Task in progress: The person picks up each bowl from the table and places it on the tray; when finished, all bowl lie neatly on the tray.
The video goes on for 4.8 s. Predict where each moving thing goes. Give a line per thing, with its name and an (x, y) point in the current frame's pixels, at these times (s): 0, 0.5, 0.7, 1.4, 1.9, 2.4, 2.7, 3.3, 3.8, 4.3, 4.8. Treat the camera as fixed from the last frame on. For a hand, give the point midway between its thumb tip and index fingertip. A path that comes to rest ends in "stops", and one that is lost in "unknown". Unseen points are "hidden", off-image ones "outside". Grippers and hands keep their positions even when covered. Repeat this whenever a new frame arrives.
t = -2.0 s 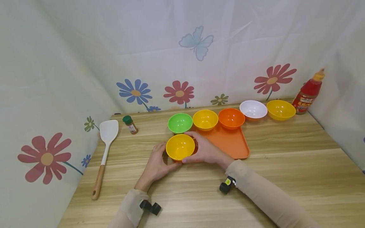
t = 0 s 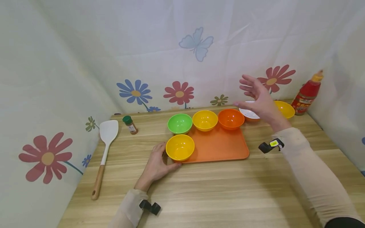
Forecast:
yellow bowl: (285, 110) (285, 110) (285, 110) (285, 110) (285, 110) (280, 111) (280, 111) (282, 109) (281, 104) (275, 99) (266, 99)
right hand: (233, 90) (257, 84) (268, 82) (283, 90) (284, 101) (282, 109) (280, 111) (280, 109) (279, 103) (272, 99) (263, 99)

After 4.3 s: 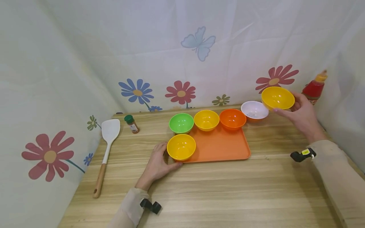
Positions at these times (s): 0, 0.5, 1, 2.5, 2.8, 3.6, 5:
yellow bowl: (278, 99) (268, 99) (255, 103) (215, 132) (212, 138) (211, 145) (211, 145)
right hand: (275, 99) (266, 99) (254, 104) (215, 131) (212, 136) (210, 143) (247, 100)

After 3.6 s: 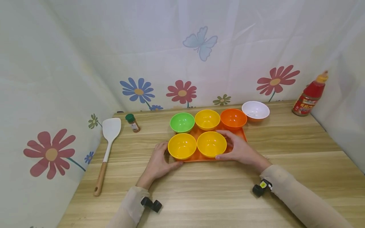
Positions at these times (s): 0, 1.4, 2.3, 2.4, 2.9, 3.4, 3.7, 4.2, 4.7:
orange bowl with white interior: (255, 111) (255, 111) (255, 111) (255, 111) (255, 111) (257, 111) (260, 110) (264, 109) (266, 110)
right hand: (211, 143) (248, 100) (260, 105) (259, 106) (253, 111) (254, 110) (257, 110) (262, 109) (264, 109)

